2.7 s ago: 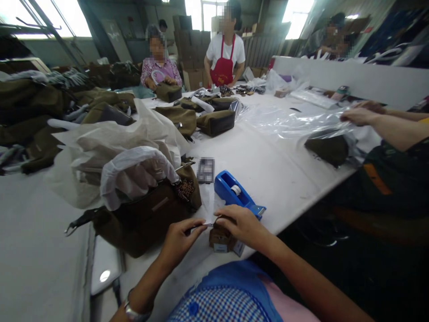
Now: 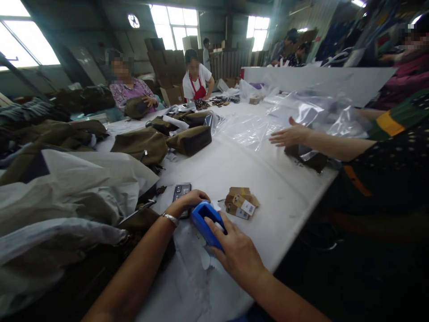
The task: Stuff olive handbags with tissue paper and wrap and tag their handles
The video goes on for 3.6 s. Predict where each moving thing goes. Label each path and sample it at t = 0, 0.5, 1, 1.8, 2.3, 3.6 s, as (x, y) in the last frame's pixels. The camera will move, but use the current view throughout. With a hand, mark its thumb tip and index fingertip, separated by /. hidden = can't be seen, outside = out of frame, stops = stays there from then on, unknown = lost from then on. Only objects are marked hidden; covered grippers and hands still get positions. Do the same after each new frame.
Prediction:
olive handbag with white-wrapped handles: (94, 268) (94, 268) (94, 268) (94, 268) outside hidden
crumpled white tissue paper: (77, 190) (77, 190) (77, 190) (77, 190) (77, 190) (151, 257)
blue tape dispenser: (212, 228) (214, 228) (214, 226) (212, 229) (222, 235) (222, 235)
left hand: (211, 203)/(208, 205) (205, 213)/(202, 216) (212, 232)/(208, 230) outside outside unknown
right hand: (215, 249)/(206, 218) (219, 249)/(211, 220) (220, 249)/(213, 223) (191, 283)/(177, 267) (101, 290)/(88, 286) outside

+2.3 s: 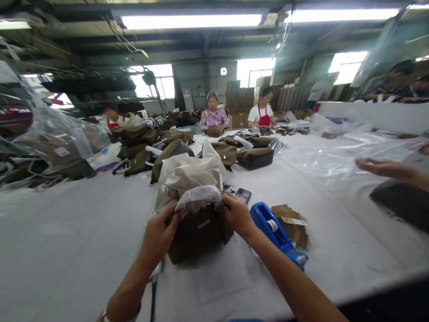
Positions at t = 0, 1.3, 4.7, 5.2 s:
olive handbag with white-wrapped handles: (198, 231) (211, 280) (231, 255) (223, 260)
crumpled white tissue paper: (191, 174) (224, 219) hidden hidden
right hand: (221, 206)/(216, 201) (226, 234)/(219, 235) (219, 301)/(241, 302) outside

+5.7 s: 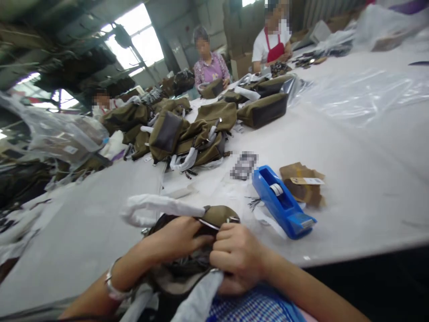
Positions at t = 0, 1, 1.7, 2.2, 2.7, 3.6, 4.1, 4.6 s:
olive handbag with white-wrapped handles: (194, 246) (211, 245) (186, 246) (194, 248) (198, 230) (223, 219) (224, 215) (224, 215)
crumpled white tissue paper: (184, 268) (187, 259) hidden hidden (189, 238) hidden hidden hidden
left hand: (209, 235)/(206, 234) (162, 266)/(175, 260) unknown
right hand: outside/(219, 272) (202, 237)/(196, 241) (201, 225)/(204, 229) (208, 228)/(212, 233) (206, 200)/(205, 189) unknown

